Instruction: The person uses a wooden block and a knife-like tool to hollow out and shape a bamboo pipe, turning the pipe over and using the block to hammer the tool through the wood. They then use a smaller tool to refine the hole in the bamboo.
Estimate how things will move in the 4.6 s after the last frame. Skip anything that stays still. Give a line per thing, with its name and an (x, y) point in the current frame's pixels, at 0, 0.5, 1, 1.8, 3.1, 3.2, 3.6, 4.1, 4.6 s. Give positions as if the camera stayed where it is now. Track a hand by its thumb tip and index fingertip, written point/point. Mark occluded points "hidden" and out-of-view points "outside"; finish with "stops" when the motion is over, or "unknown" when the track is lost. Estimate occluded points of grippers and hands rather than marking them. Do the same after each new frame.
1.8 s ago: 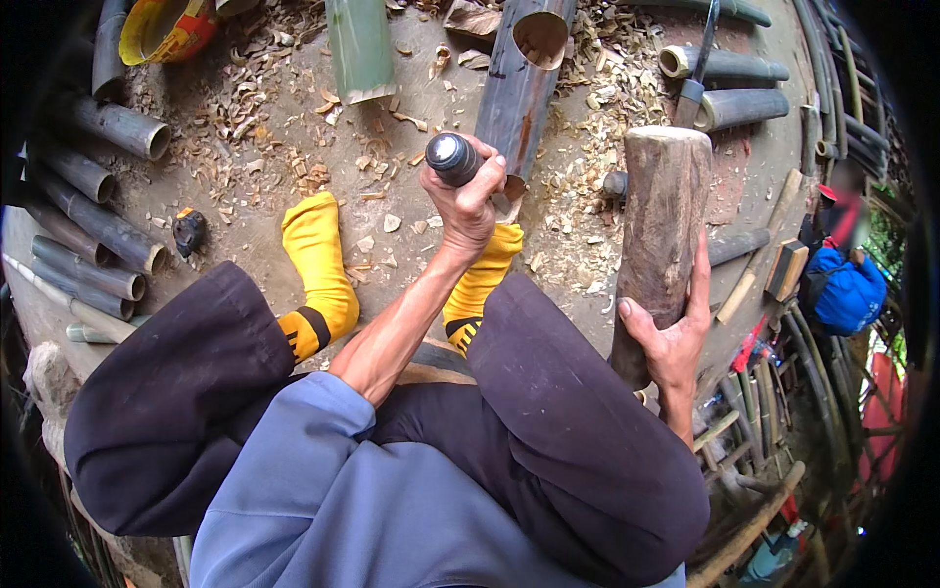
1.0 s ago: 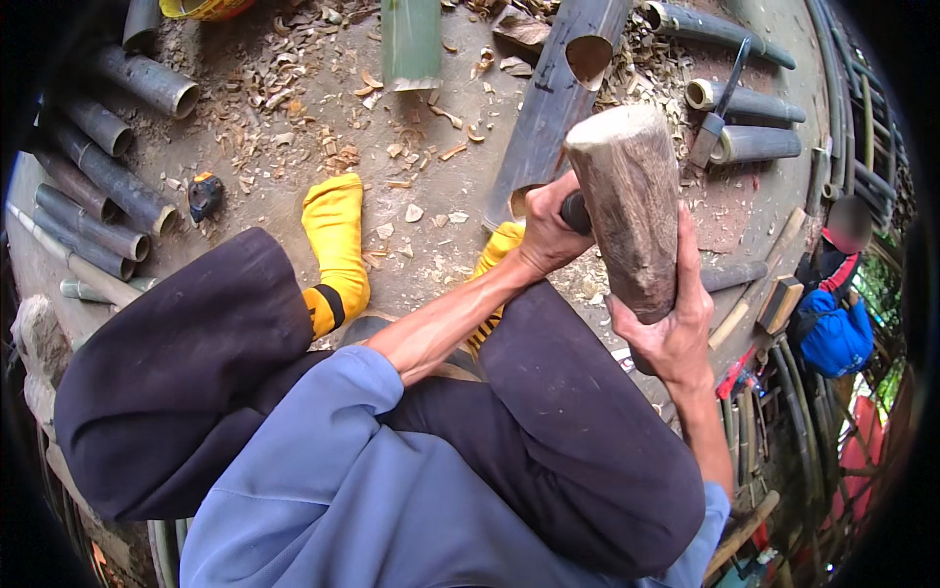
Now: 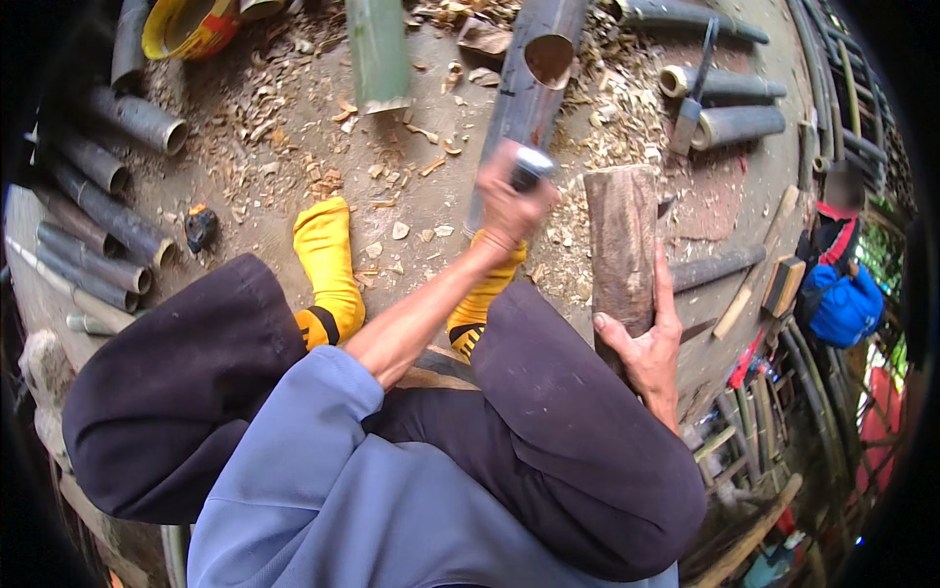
wooden log mallet: (623, 265) (628, 256) (658, 255) (555, 285) (618, 270) (658, 257) (618, 252) (542, 246) (556, 246)
black-handled chisel: (529, 171) (568, 233) (603, 218) (530, 123) (469, 196) (458, 201) hidden hidden hidden
left hand: (542, 179)/(539, 173) (594, 228)/(580, 210) (606, 236)/(603, 212) (556, 157)/(548, 112) (496, 213)/(496, 179) (483, 218)/(486, 183) (437, 208)/(438, 170) (427, 208)/(415, 163) (423, 201)/(415, 163)
right hand: (605, 316)/(675, 242) (595, 325)/(677, 254) (619, 318)/(699, 248) (527, 313)/(581, 289) (580, 333)/(649, 273) (595, 350)/(696, 277) (572, 307)/(689, 291) (549, 283)/(560, 210) (557, 288)/(665, 262)

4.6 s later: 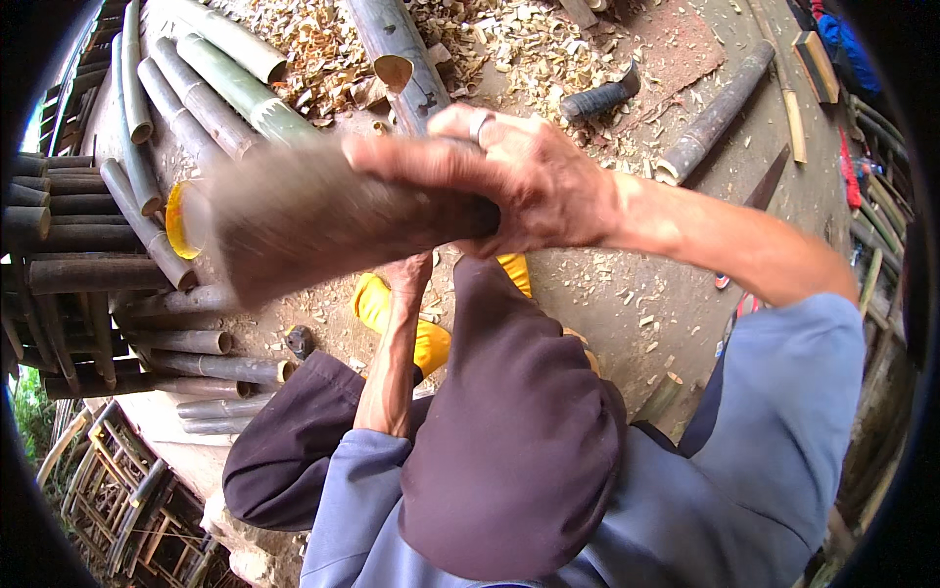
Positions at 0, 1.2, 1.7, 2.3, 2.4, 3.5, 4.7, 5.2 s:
wooden log mallet: (352, 213) (381, 209) (424, 126) (353, 210) (405, 190) (393, 190) hidden (616, 239)
black-handled chisel: hidden hidden (404, 194) hidden hidden hidden (577, 213) (685, 85)
bamboo pipe with two holes: (399, 66) (399, 66) (399, 66) (399, 66) (399, 66) (399, 66) (399, 66) (415, 78)
left hand: (428, 231)/(405, 209) (420, 217)/(401, 197) (434, 196)/(424, 176) (405, 220)/(398, 201) (425, 215)/(412, 201) (435, 205)/(406, 187) (595, 241)/(613, 213) (472, 164)/(412, 158)
right hand: (461, 225)/(363, 166) (461, 214)/(334, 186) (501, 178)/(408, 87) (453, 214)/(331, 184) (471, 206)/(369, 171) (483, 219)/(392, 165) (622, 240)/(637, 202) (680, 75)/(684, 70)

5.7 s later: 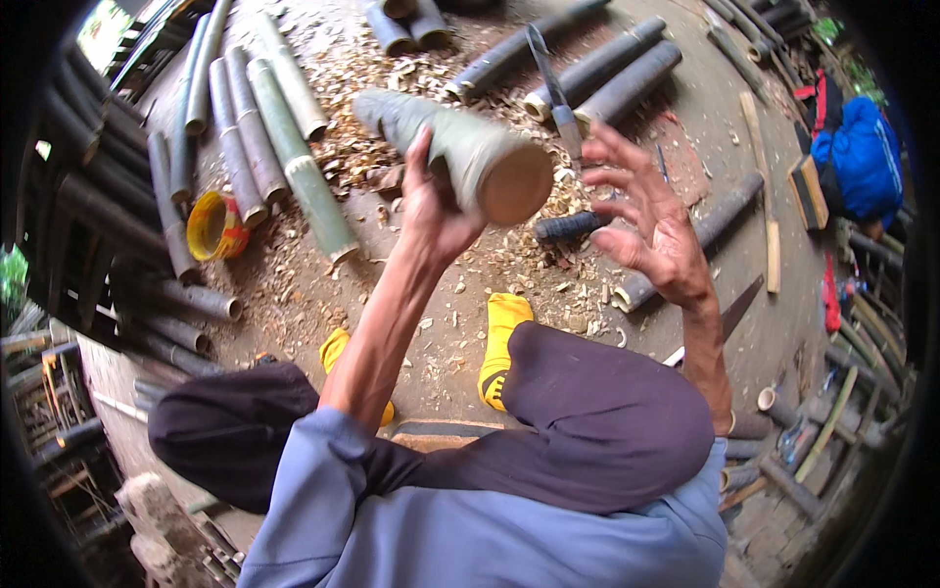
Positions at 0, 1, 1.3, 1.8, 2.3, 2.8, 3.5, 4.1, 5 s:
bamboo pipe with two holes: (448, 144) (351, 67) (337, 62) (333, 44) (339, 44) (338, 41) (328, 54) (325, 51) (378, 193)
green bamboo pipe: (298, 162) (300, 163) (300, 167) (268, 143) (262, 132) (262, 132) (274, 125) (247, 139) (258, 138)
brownish-purple bamboo pipe: (256, 129) (256, 129) (256, 129) (256, 129) (258, 137) (228, 109) (274, 106) stops
left hand: (425, 127)/(481, 130) (360, 247)/(327, 237) (364, 236)/(333, 236) (325, 201)/(316, 203) (288, 187)/(259, 176) (232, 128)/(236, 116) (325, 168)/(296, 144) (310, 204)/(284, 168) (365, 292)/(345, 227)
right hand: (599, 239)/(600, 130) (364, 53)/outside (330, 8)/outside outside outside outside (331, 11)/outside (305, 2)/outside (546, 70)/(566, 46)

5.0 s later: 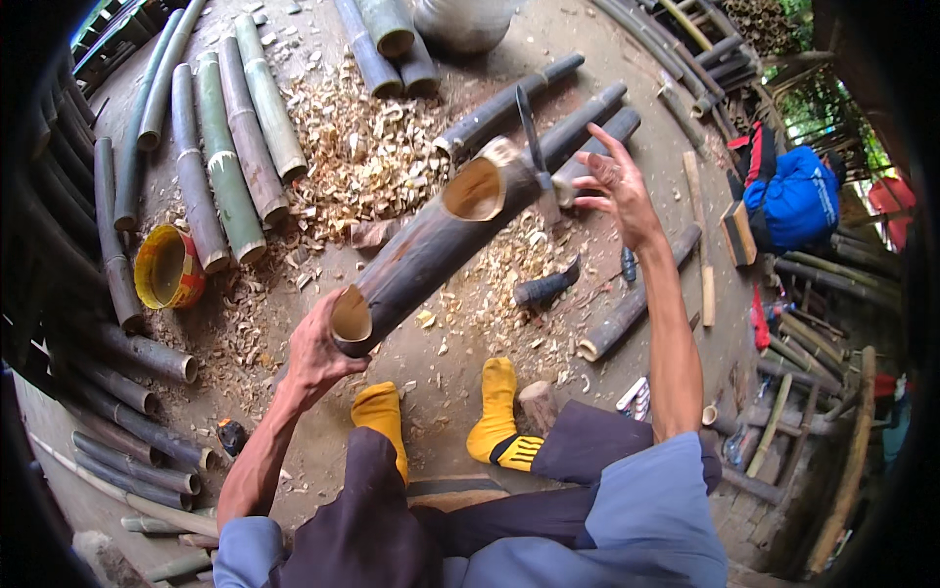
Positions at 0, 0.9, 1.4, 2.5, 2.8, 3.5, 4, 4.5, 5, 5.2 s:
bamboo pipe with two holes: (411, 265) (382, 362) (381, 350) (383, 350) (367, 346) (359, 354) (349, 360) (370, 360) stops
plain dark grey bamboo pipe: (599, 150) (620, 171) (608, 186) (365, 308) (353, 305) (331, 315) (332, 313) (362, 309) (372, 303) (375, 301)
left hand: (365, 359)/(344, 289) (341, 399)/(347, 339) (358, 373)/(346, 316) (231, 346)/(238, 343) (230, 353)/(231, 347) (285, 386)/(248, 360) (280, 388)/(253, 370) (265, 389)/(239, 371) (250, 392)/(227, 374) (249, 392)/(227, 373)
right hand: (585, 169)/(590, 140) (611, 193)/(616, 199) (652, 277)/(637, 258) (494, 327)/(505, 305) (478, 311)/(485, 291) (401, 308)/(378, 265) (402, 364)/(364, 292) (391, 369)/(355, 294) (361, 336)/(347, 294) (363, 335)/(347, 294)

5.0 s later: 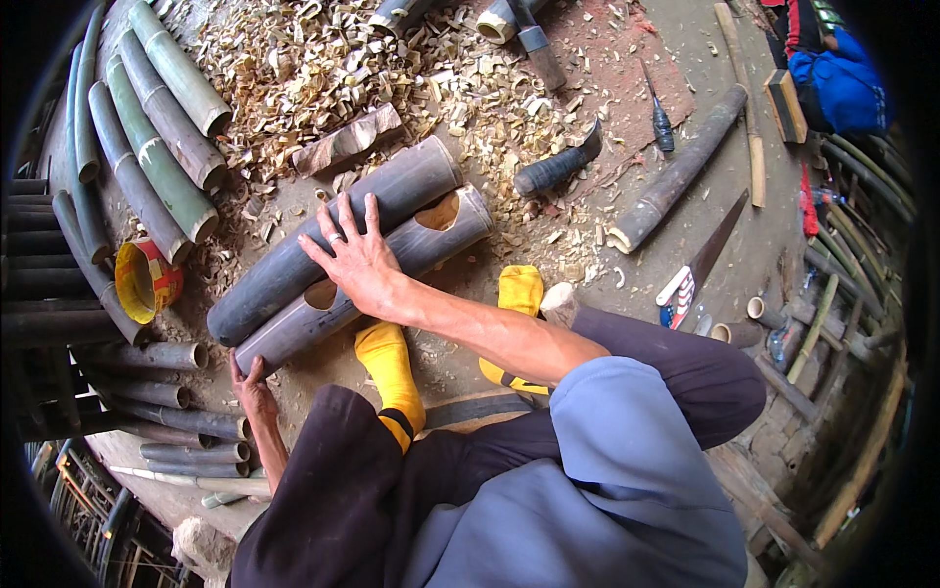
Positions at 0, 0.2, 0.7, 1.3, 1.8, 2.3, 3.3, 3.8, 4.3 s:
bamboo pipe with two holes: (360, 287) (357, 288) (357, 287) (362, 282) (354, 284) (332, 307) (333, 305) (337, 301) (342, 296)
plain dark grey bamboo pipe: (332, 238) (332, 237) (333, 237) (333, 236) (326, 236) (300, 261) (303, 260) (308, 255) (312, 249)
curved knife with black grip: (558, 166) (558, 166) (558, 166) (558, 166) (597, 171) (439, 239) (336, 314) (337, 312) (391, 272)
left hand: (257, 358)/(235, 345) (256, 358)/(234, 345) (257, 355)/(223, 343) (346, 327)/(296, 243) (353, 316)/(298, 234) (344, 317)/(279, 253) (340, 325)/(274, 259) unknown
right hand: (335, 273)/(304, 235) (336, 273)/(304, 236) (335, 272)/(303, 237) (481, 159)/(490, 147) (588, 151)/(593, 146) (447, 255)/(450, 225) (350, 318)/(342, 297) (350, 315)/(342, 294) (384, 240)/(384, 224)

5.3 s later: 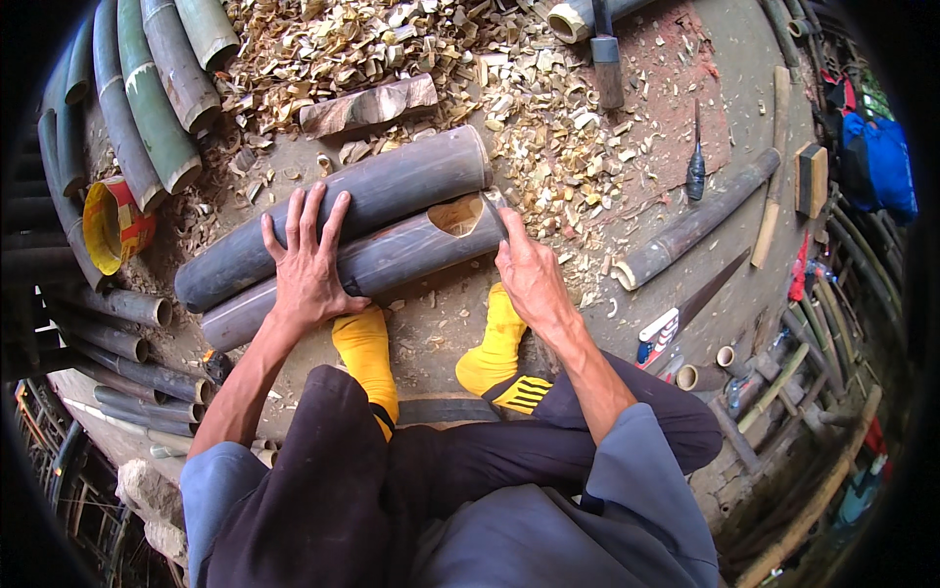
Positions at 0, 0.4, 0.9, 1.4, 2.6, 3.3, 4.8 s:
bamboo pipe with two holes: (346, 270) (354, 266) (367, 262) (350, 265) (417, 218) (189, 207) (107, 130)
plain dark grey bamboo pipe: (325, 214) (335, 210) (336, 208) (324, 207) (259, 250) (259, 250) (416, 239)
curved knife with black grip: (504, 228) (527, 204) (624, 154) (620, 189) stops
right hand: (503, 249)/(504, 212) (508, 191)/(515, 153) (607, 161)/(637, 145) (524, 201)/(540, 182) (363, 361)/(369, 306) (417, 325)/(421, 287) (420, 332)/(463, 276)

